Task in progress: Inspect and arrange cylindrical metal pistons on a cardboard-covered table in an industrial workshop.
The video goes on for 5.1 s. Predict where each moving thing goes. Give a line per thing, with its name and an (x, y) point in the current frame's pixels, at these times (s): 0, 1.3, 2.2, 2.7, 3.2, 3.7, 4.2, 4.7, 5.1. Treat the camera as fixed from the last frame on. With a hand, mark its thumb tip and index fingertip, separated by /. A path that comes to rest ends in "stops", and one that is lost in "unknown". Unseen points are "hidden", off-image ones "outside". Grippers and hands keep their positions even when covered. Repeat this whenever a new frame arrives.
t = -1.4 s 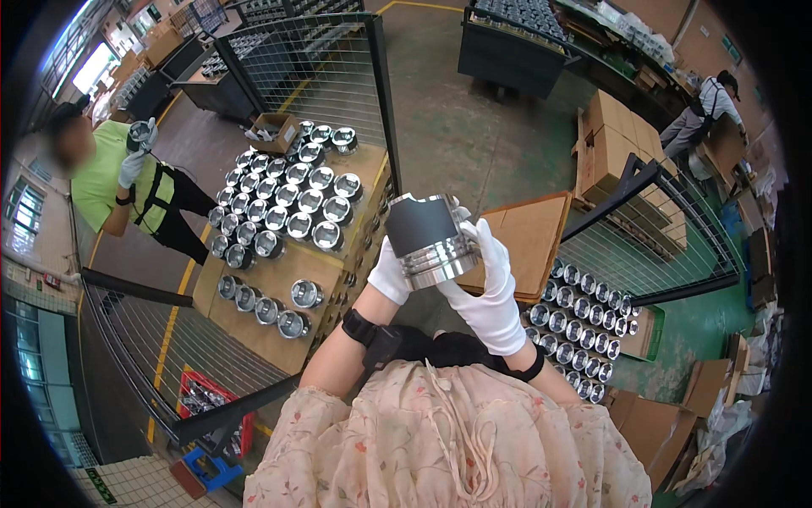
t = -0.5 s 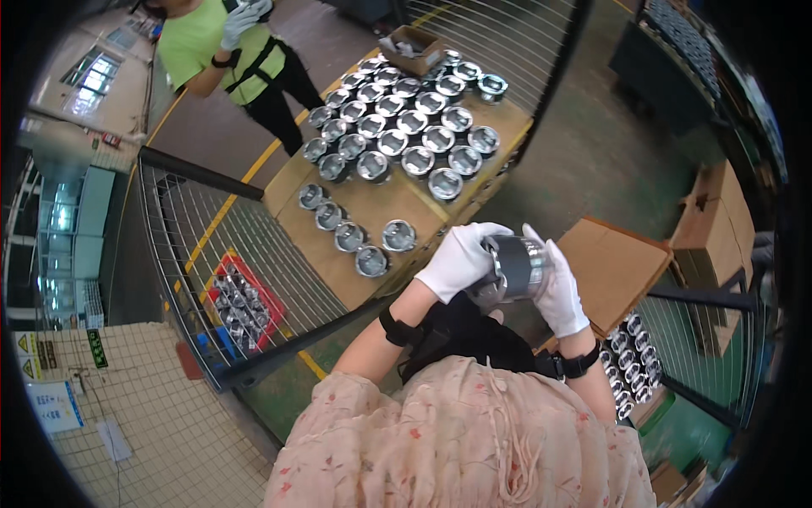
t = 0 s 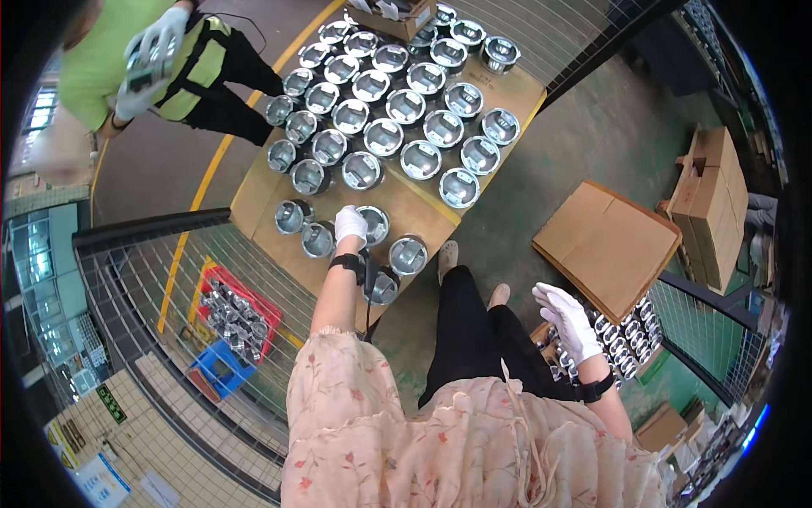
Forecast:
metal piston: (362, 170) (576, 293) (678, 371) (670, 359) (664, 381) (678, 381) (677, 417) (609, 364) (358, 227)
left hand: (357, 214)/(358, 213) (546, 236)/(582, 250) (688, 340)/(716, 321) (639, 347)/(639, 319) (638, 329)/(651, 317) (658, 394)/(669, 331) (649, 404)/(689, 384) (611, 372)/(602, 363) (385, 223)/(381, 216)
right hand: (553, 295)/(540, 286) (602, 361)/(584, 323) (669, 366)/(657, 345) (664, 365)/(687, 321) (650, 380)/(703, 380) (681, 370)/(668, 328) (695, 364)/(700, 343) (642, 313)/(621, 278) (545, 285)/(526, 265)

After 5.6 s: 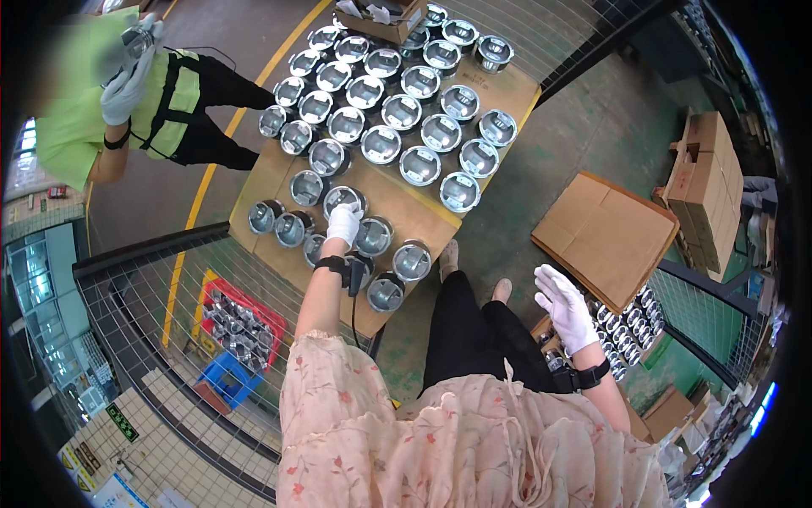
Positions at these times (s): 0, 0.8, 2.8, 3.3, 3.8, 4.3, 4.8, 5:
metal piston: (308, 188) (303, 189) (679, 371) (679, 380) (668, 400) (662, 401) (647, 421) (596, 377)
left hand: (362, 213)/(358, 205) (281, 171)/(297, 172) (670, 274)/(679, 289) (671, 344)/(676, 324) (634, 354)/(645, 323) (635, 374)/(646, 339) (620, 410)/(645, 403) (596, 382)/(594, 371)
right hand: (560, 283)/(546, 268) (559, 286)/(547, 274) (657, 396)/(657, 339) (670, 367)/(658, 332) (650, 384)/(690, 371) (662, 380)/(665, 346) (666, 345)/(650, 325) (618, 309)/(594, 292)

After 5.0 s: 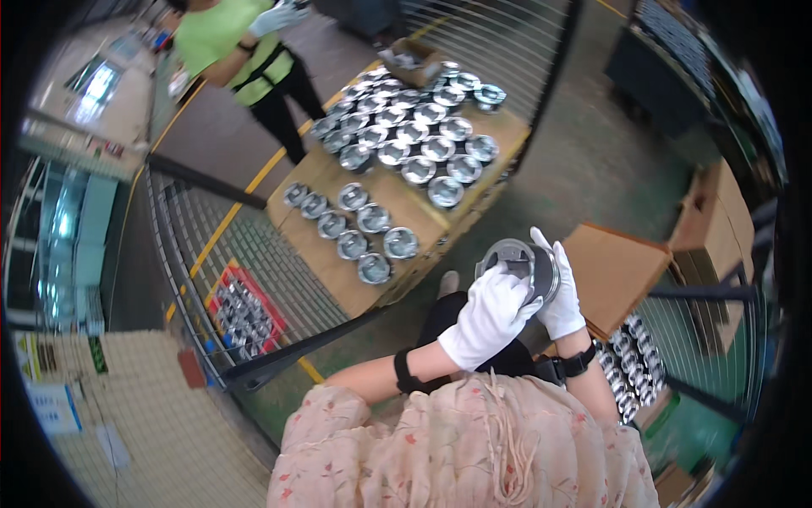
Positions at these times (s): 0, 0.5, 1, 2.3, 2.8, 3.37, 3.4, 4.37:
metal piston: (373, 218) (373, 218) (371, 216) (491, 268) (522, 417) (486, 441) (486, 441) (490, 446)
metal piston: (353, 197) (353, 197) (353, 197) (354, 220) (471, 272) (577, 427) (580, 432) (563, 451)
metal piston: (521, 273) (328, 186) (331, 186) (334, 201) (480, 235) (600, 423) (604, 431) (571, 457)
metal piston: (401, 243) (401, 243) (401, 241) (454, 296) (498, 386) (490, 411) (492, 411) (511, 428)
left hand: (536, 306)/(528, 286) (344, 182)/(341, 183) (341, 190)/(336, 185) (354, 212)/(349, 209) (472, 257)/(469, 242) (578, 427)/(585, 420) (577, 434)/(585, 427) (567, 447)/(566, 454)
right hand: (557, 245)/(530, 231) (426, 248)/(426, 244) (375, 245)/(371, 236) (478, 278)/(477, 281) (512, 398)/(511, 398) (493, 429)/(490, 427) (493, 429)/(489, 427) (506, 439)/(506, 438)

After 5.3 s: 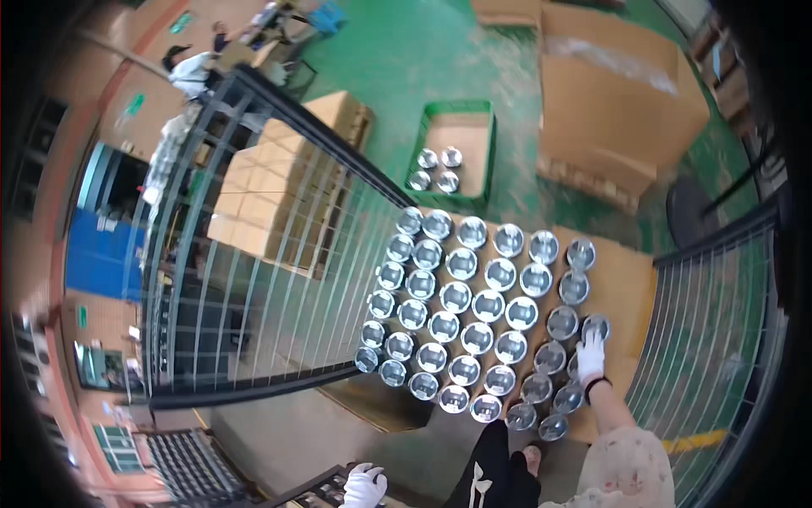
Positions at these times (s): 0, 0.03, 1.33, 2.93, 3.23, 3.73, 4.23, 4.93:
metal piston: hidden hidden outside outside outside outside (419, 507) (605, 421)
metal piston: hidden hidden outside outside outside outside outside (596, 456)
metal piston: outside outside outside outside outside (608, 427) (590, 396) hidden
metal piston: outside outside outside outside outside (583, 457) (572, 428) hidden
left hand: (379, 477)/(377, 471) (386, 478)/(384, 472) outside outside outside outside outside (590, 441)/(587, 432)
right hand: (579, 348)/(581, 336) (579, 355)/(580, 346) outside outside outside (599, 431)/(599, 427) (582, 405)/(581, 401) outside/(563, 503)

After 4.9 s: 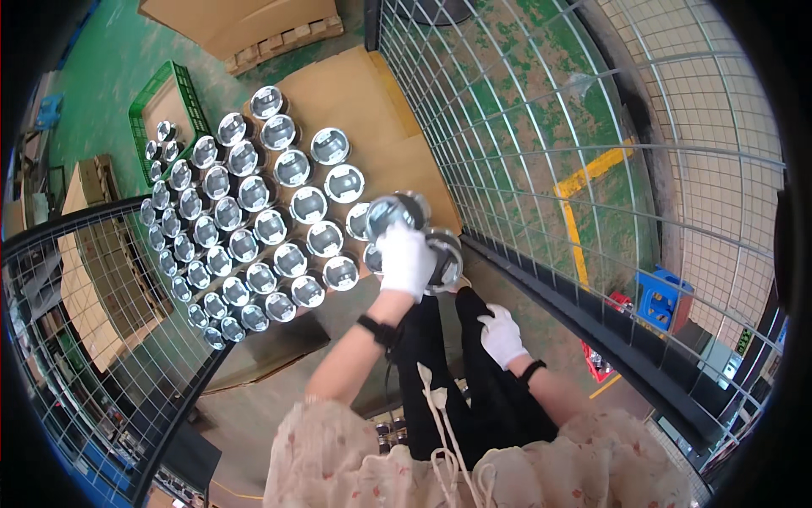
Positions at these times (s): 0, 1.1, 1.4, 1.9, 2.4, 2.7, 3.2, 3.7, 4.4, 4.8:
metal piston: (396, 218) (432, 186) stops
metal piston: (435, 259) (456, 224) (457, 228) (451, 223) stops
left hand: (425, 246)/(415, 240) (445, 207)/(442, 200) (451, 208)/(446, 202) (391, 237)/(391, 219) (387, 246)/(384, 235) (385, 247)/(379, 236) (376, 248)/(368, 237) (352, 175)/(353, 163) (337, 169)/(340, 161) (293, 155)/(290, 150)
right hand: (487, 328)/(481, 319) (544, 364)/(541, 357) (552, 362)/(551, 356) (549, 351)/(547, 345) (546, 350)/(542, 345) (547, 350)/(543, 344) (543, 352)/(539, 347) (544, 357)/(541, 354) (538, 360)/(533, 357) (527, 370)/(523, 369)

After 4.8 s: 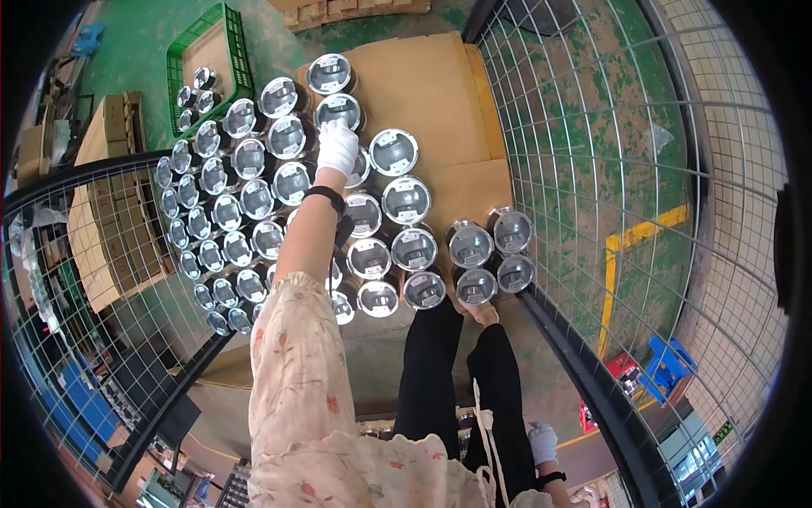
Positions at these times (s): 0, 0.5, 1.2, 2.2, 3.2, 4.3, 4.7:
left hand: (347, 143)/(346, 135) (342, 146)/(340, 138) (346, 94)/(348, 91) (331, 206)/(332, 200) (376, 253)/(372, 243) (440, 296)/(438, 282) (432, 296)/(433, 289)
right hand: (536, 428)/(533, 424) (529, 437)/(525, 433) (518, 445)/(519, 442) (528, 439)/(526, 435) (543, 428)/(543, 426) stops

